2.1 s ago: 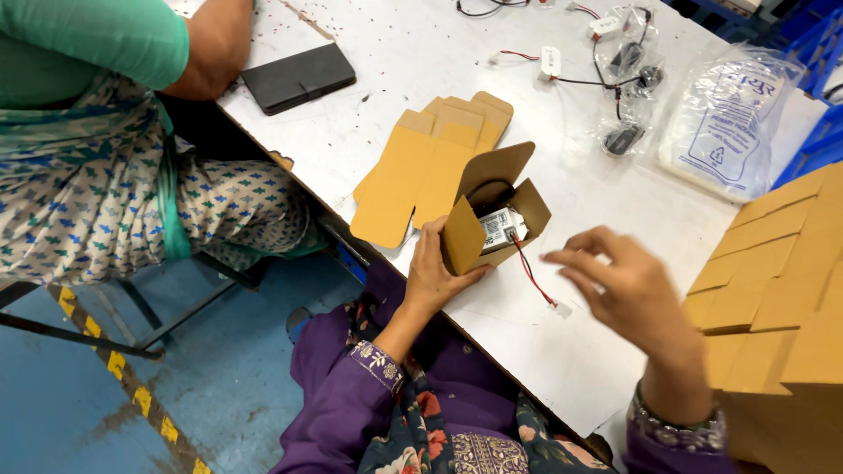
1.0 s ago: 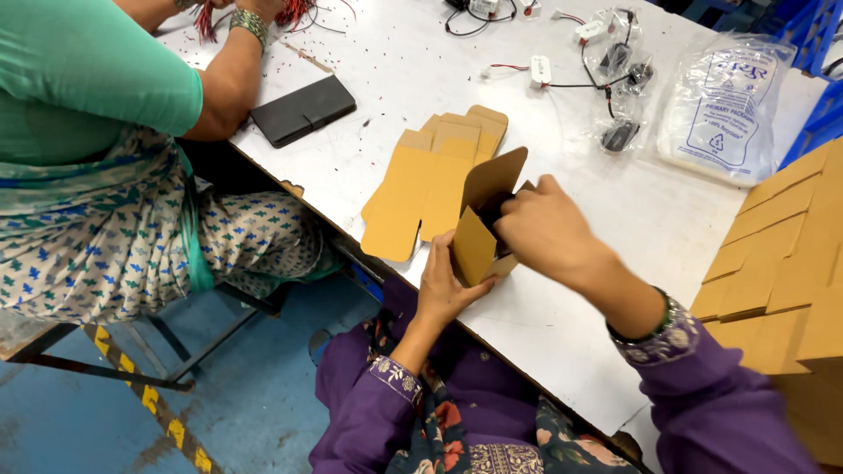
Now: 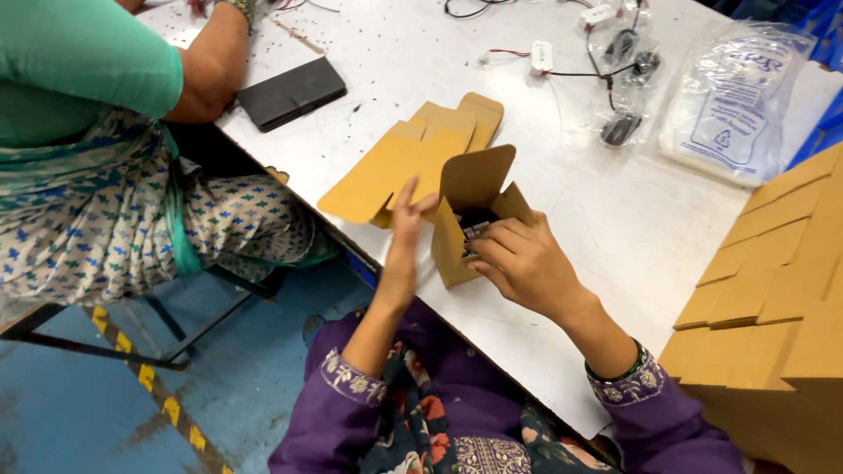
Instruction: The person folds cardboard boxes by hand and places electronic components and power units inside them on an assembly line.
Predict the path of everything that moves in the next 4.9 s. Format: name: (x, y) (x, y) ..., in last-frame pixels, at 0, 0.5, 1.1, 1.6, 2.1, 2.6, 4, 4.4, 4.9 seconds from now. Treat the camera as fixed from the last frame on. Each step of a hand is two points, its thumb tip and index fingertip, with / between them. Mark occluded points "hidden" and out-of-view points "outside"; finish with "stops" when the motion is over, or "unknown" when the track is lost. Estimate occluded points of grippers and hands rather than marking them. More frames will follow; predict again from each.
brown cardboard box: (472, 234) (480, 226) (478, 230) (481, 233) (485, 232) (483, 235) (523, 235) (524, 221) (704, 165)
left hand: (438, 229)/(424, 186) (469, 229)/(462, 193) (451, 247)/(463, 235) (474, 267)/(464, 236) (475, 261)/(475, 240) (478, 272)/(472, 256) (501, 295)/(500, 226) (494, 248)/(478, 221) (489, 263)/(483, 245)
right hand: (469, 267)/(475, 250) (552, 217)/(555, 203) (513, 223)/(498, 202) (501, 281)/(500, 204) (482, 280)/(498, 208) (478, 289)/(487, 225) (473, 307)/(508, 225) (489, 278)/(517, 214) (683, 188)/(685, 145)

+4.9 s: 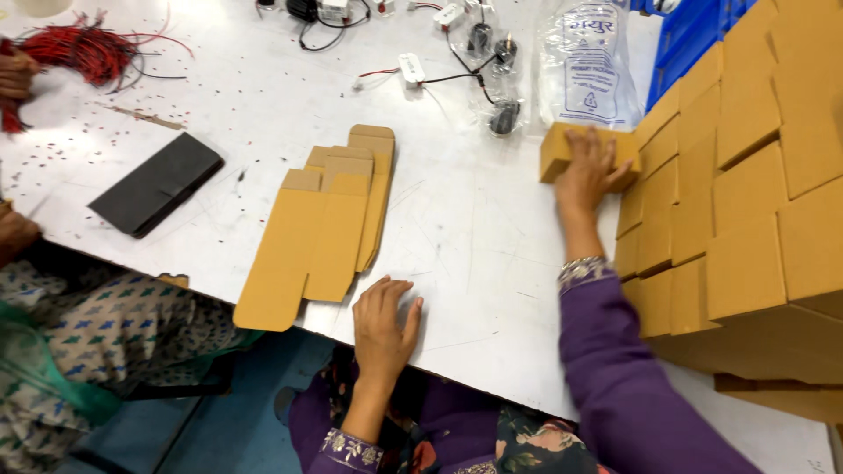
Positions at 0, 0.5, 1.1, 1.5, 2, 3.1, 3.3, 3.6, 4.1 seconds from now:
brown cardboard box: (587, 155) (584, 184) stops
brown foldable cardboard box: (308, 241) (308, 241) (294, 240) (348, 225) (402, 313) (401, 325) (401, 324) (416, 293) (376, 368)
left hand: (418, 300)/(406, 284) (397, 291)/(387, 276) (263, 289)/(236, 273) (351, 321)/(319, 297) (390, 325)/(355, 294) (375, 327)/(380, 315) (377, 330)/(379, 313) (340, 360)/(303, 301) (388, 378)/(354, 324)
right hand: (576, 172)/(568, 133) (409, 198)/(404, 182) (355, 256)/(360, 212) (407, 203)/(413, 171) (429, 281)/(399, 255) (410, 373)/(373, 295) (418, 356)/(379, 290) (441, 315)/(434, 231) (423, 351)/(415, 257)

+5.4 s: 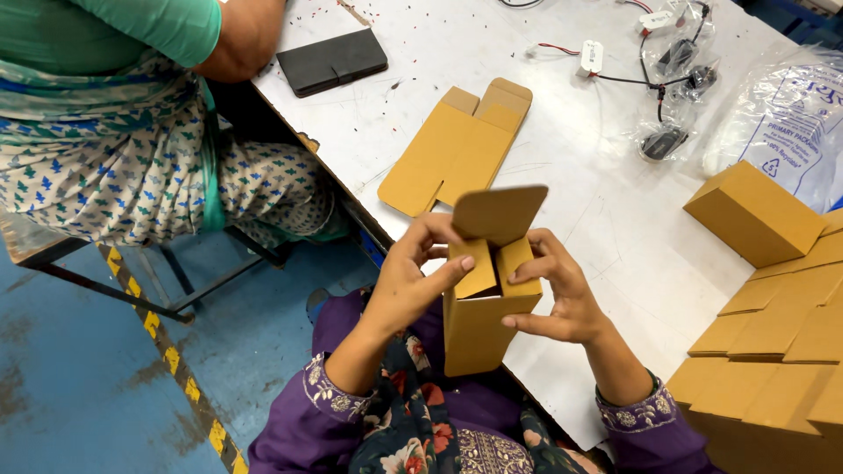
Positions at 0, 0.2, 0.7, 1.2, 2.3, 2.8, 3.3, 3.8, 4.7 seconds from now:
brown foldable cardboard box: (487, 287) (483, 289) (488, 286) (489, 290) (515, 287) (525, 241) (501, 210) (503, 211) (486, 212)
bagged component wired to white power unit: (663, 142) (663, 142) (663, 142) (663, 142) (663, 142) (663, 142) (637, 181) (622, 205) (520, 200)
left hand: (470, 261)/(461, 237) (460, 259)/(455, 222) (491, 298)/(469, 266) (491, 275)/(486, 239) (486, 272)/(478, 216) (514, 292)/(493, 227) (508, 259)/(468, 207) (510, 260)/(470, 207) (503, 260)/(460, 207)
right hand: (503, 322)/(515, 281) (500, 321)/(512, 274) (504, 310)/(538, 241) (505, 308)/(530, 236) (540, 234)/(536, 203) (541, 225)/(548, 203) (635, 132)/(691, 92) (639, 173)/(625, 179) (539, 224)/(524, 190)

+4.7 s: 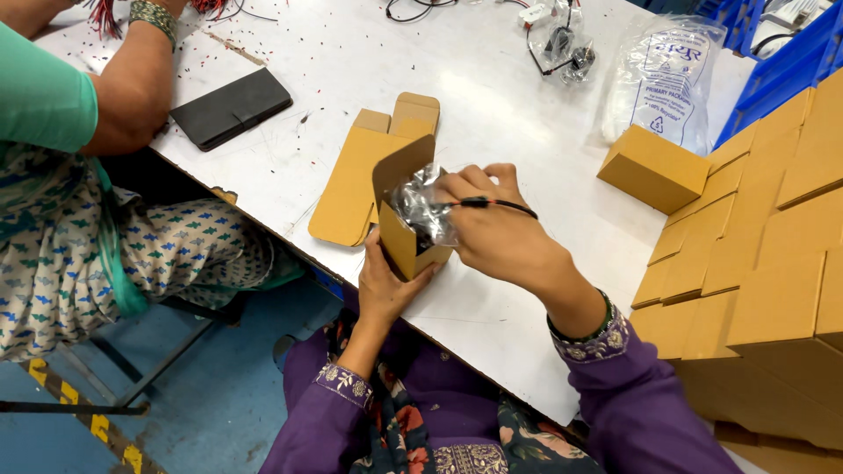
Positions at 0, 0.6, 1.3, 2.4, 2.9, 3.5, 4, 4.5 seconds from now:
bagged component wired to white power unit: (424, 211) (433, 203) (437, 232) (582, 192) (434, 199) (416, 224) (417, 217) (419, 229)
right hand: (454, 227)/(432, 198) (455, 198)/(450, 191) (504, 280)/(491, 242) (577, 207)/(617, 178) (434, 216)/(447, 195) (438, 230)/(423, 222) (436, 262)/(424, 239) (418, 221)/(408, 216)

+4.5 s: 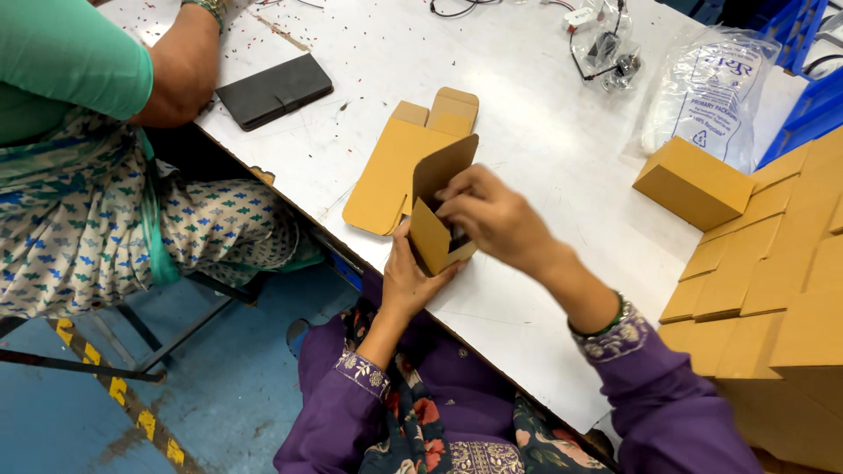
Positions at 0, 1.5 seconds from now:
left hand: (463, 264)/(417, 217) (434, 249)/(401, 200)
right hand: (453, 215)/(445, 210) (469, 230)/(466, 223)

